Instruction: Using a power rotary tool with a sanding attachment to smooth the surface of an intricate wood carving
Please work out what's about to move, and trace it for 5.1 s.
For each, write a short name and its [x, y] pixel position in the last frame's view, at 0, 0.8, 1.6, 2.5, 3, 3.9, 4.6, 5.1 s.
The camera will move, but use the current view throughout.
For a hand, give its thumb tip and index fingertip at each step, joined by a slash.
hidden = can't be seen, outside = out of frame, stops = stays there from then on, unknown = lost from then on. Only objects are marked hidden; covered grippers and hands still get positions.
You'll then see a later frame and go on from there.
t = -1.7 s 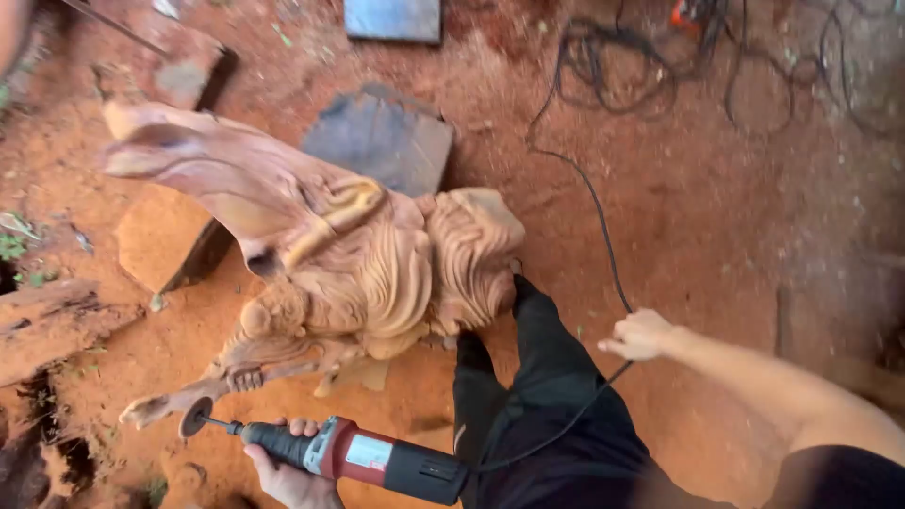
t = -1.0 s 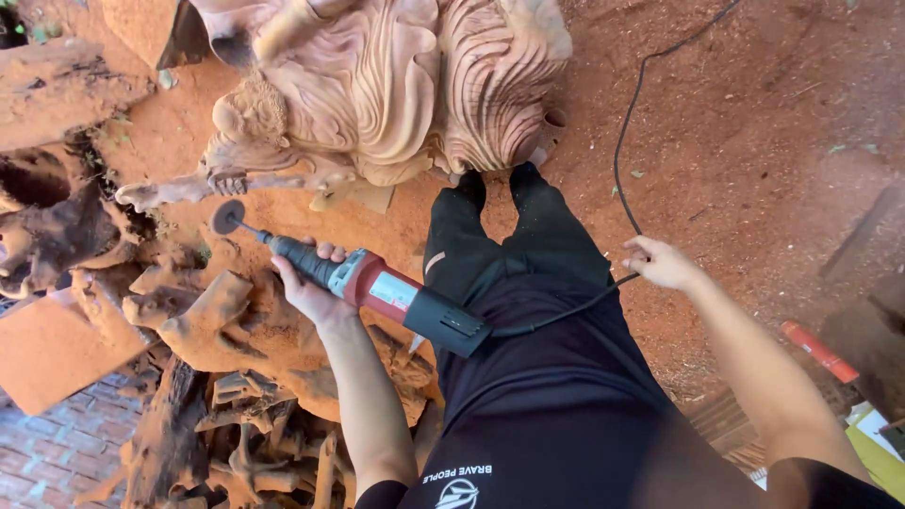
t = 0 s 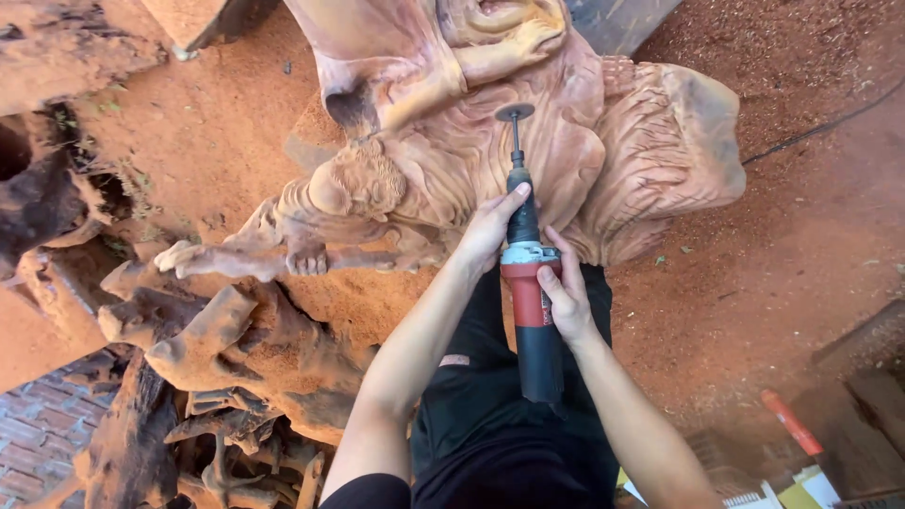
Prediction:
red and black corded rotary tool: [530, 280] [508, 249] [508, 240] [531, 244] [533, 233] [532, 253] [509, 247] [507, 244]
left hand: [524, 185]/[527, 202] [496, 155]/[516, 172] [497, 156]/[516, 167] [544, 149]/[559, 163] [508, 146]/[529, 164] [509, 164]/[527, 177] [491, 165]/[514, 184] [489, 162]/[511, 178]
right hand: [541, 267]/[548, 226] [515, 230]/[521, 200] [510, 219]/[514, 194] [545, 253]/[556, 219] [543, 221]/[543, 194] [548, 247]/[543, 219] [514, 239]/[516, 214] [514, 239]/[514, 213]

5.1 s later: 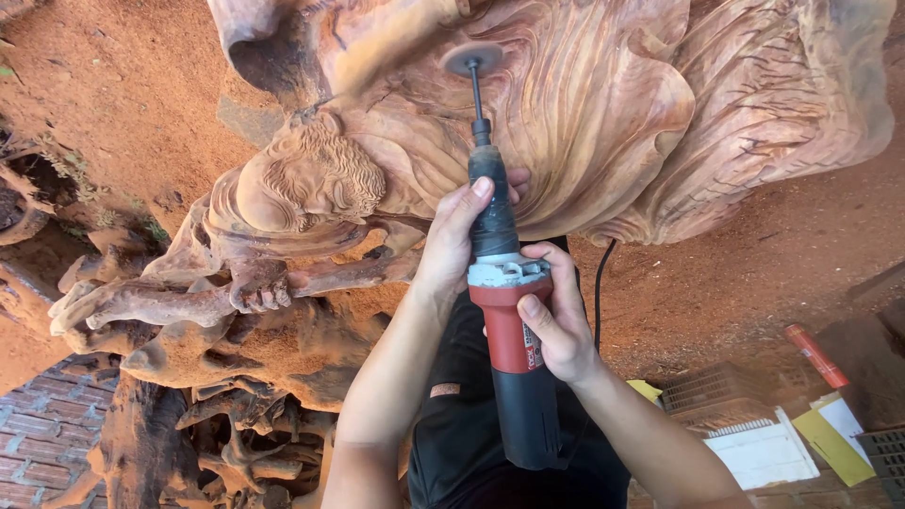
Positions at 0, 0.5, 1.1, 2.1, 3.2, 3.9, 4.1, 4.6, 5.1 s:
left hand: [484, 178]/[515, 192] [468, 181]/[502, 202] [448, 180]/[490, 196] [480, 181]/[513, 203] [493, 180]/[521, 191] [485, 175]/[516, 188] [469, 175]/[505, 190] [477, 172]/[506, 186] [483, 174]/[509, 186]
right hand: [520, 305]/[519, 251] [512, 304]/[513, 253] [499, 299]/[503, 248] [512, 299]/[519, 249] [527, 293]/[530, 245] [526, 289]/[531, 240] [509, 291]/[517, 241] [513, 288]/[518, 239] [510, 294]/[514, 244]

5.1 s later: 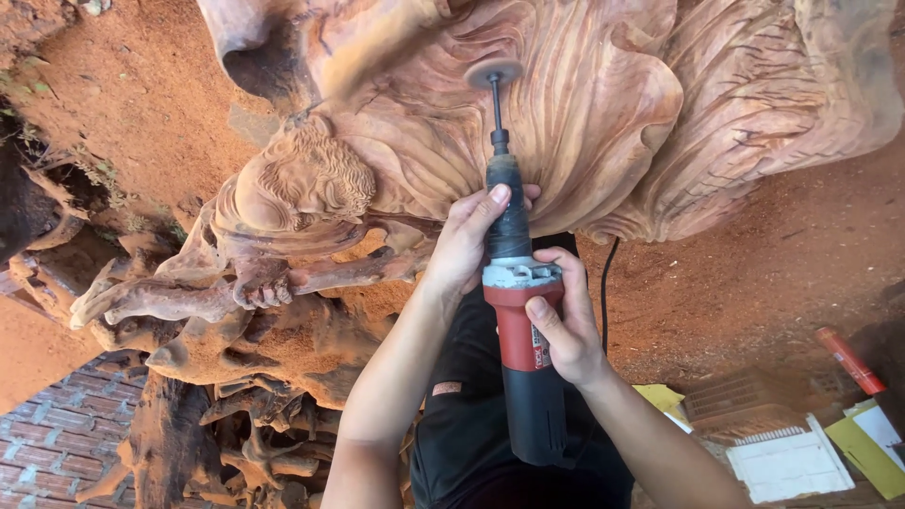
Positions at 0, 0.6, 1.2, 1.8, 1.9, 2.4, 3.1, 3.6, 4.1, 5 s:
red and black corded rotary tool: [523, 300] [522, 301] [518, 307] [518, 305] [517, 304] [524, 306] [519, 310] [583, 378] [548, 307] [659, 331]
left hand: [502, 186]/[527, 197] [496, 191]/[527, 195] [489, 198]/[522, 213] [484, 196]/[518, 212] [481, 195]/[518, 210] [496, 194]/[525, 213] [483, 200]/[517, 216] [576, 280]/[599, 255] [525, 197]/[549, 186] [629, 224]/[647, 213]
right hand: [528, 303]/[532, 254] [527, 303]/[534, 255] [520, 311]/[529, 262] [522, 307]/[529, 260] [521, 306]/[528, 259] [529, 305]/[534, 261] [524, 313]/[530, 263] [595, 392]/[604, 334] [560, 310]/[563, 260] [665, 335]/[669, 287]

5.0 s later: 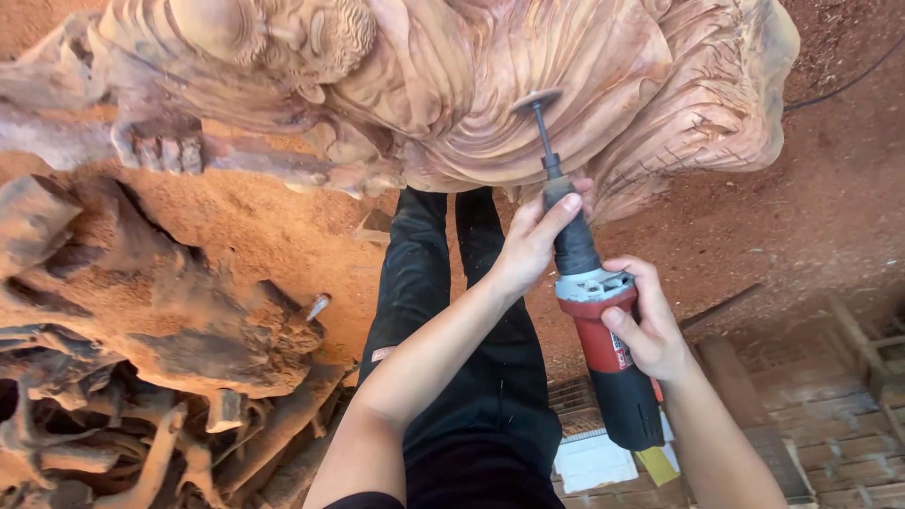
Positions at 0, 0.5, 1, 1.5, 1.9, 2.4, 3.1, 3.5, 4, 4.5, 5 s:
red and black corded rotary tool: [598, 308] [591, 344] [564, 386] [509, 404] [489, 398] [560, 424] [396, 280] [407, 295] [382, 278] [393, 270] [384, 275]
left hand: [579, 195]/[593, 187] [586, 256]/[591, 244] [535, 291]/[556, 285] [490, 299]/[504, 302] [487, 284]/[495, 274] [379, 238]/[388, 252] [477, 157]/[462, 170] [457, 132]/[450, 149] [423, 104]/[427, 124] [421, 106]/[427, 128] [404, 51]/[422, 84]
right hand: [603, 313]/[604, 265] [616, 352]/[609, 294] [591, 394]/[577, 328] [540, 410]/[531, 343] [520, 428]/[520, 339] [614, 435]/[560, 379] [405, 306]/[437, 238] [404, 311]/[444, 232] [390, 279]/[432, 211] [404, 276]/[441, 208] [381, 280]/[416, 198]

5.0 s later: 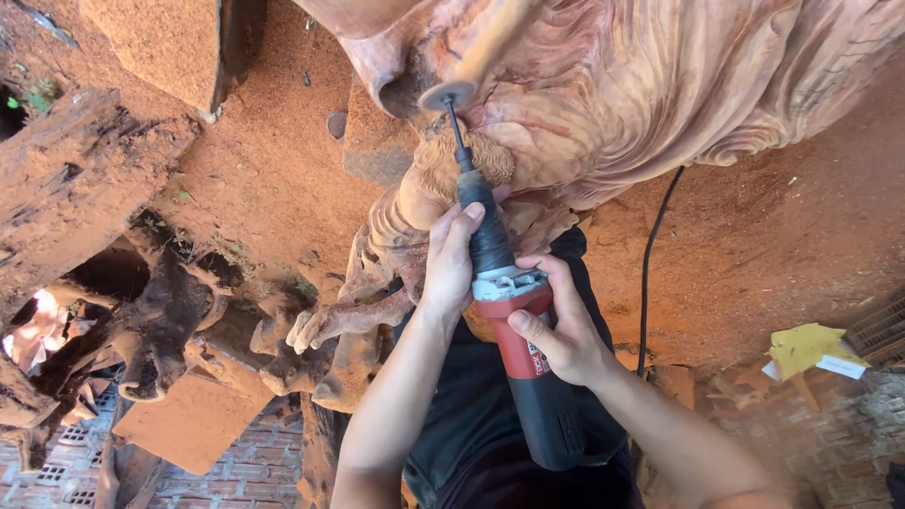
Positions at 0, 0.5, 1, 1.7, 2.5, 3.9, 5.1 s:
red and black corded rotary tool: [515, 310] [542, 311] [548, 314] [565, 327] [534, 313] [529, 308] [462, 325]
left hand: [480, 198]/[497, 204] [512, 208]/[522, 220] [514, 215]/[523, 227] [501, 221]/[522, 215] [493, 216]/[500, 192] [478, 224]/[486, 230] [494, 240]/[484, 245]
right hand: [513, 313]/[519, 259] [542, 314]/[547, 262] [553, 318]/[551, 266] [579, 331]/[554, 267] [548, 325]/[540, 273] [529, 318]/[520, 271] [460, 300]/[442, 299]

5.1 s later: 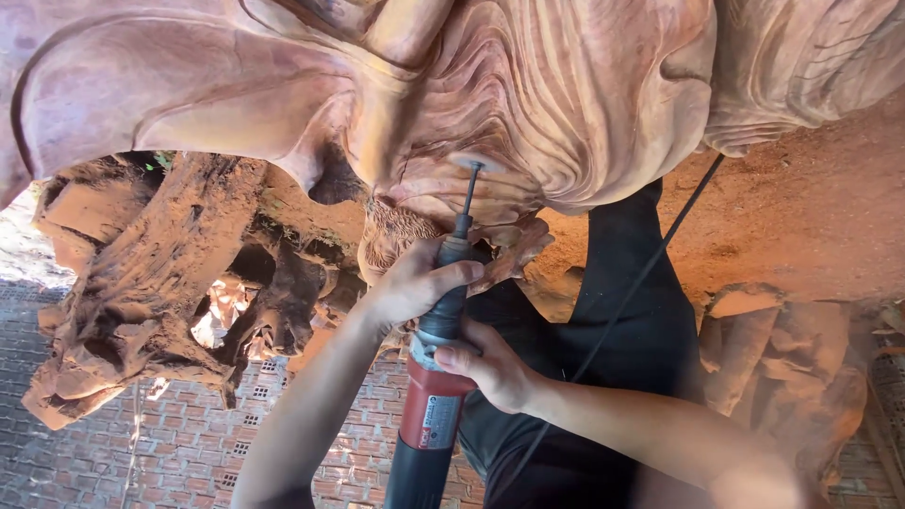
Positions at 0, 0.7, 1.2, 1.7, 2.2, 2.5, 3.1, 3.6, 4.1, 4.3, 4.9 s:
red and black corded rotary tool: [438, 373] [419, 367] [410, 368] [412, 368] [413, 370] [412, 371] [415, 369] [434, 369] [462, 368] [467, 369] [460, 361]
left hand: [475, 272]/[469, 275] [467, 267]/[458, 281] [468, 268]/[456, 282] [470, 270]/[455, 285] [469, 273]/[455, 286] [471, 273]/[455, 288] [469, 269]/[454, 284] [468, 268]/[466, 255] [487, 266]/[481, 238] [501, 268]/[490, 227] [478, 265]/[474, 260]
right hand: [427, 352]/[418, 346] [407, 342]/[403, 340] [401, 341]/[396, 335] [404, 343]/[399, 338] [407, 342]/[405, 342] [404, 342]/[406, 344] [403, 344]/[403, 342] [423, 348]/[419, 345] [451, 348]/[445, 346] [453, 350]/[449, 347] [442, 344]/[447, 347]

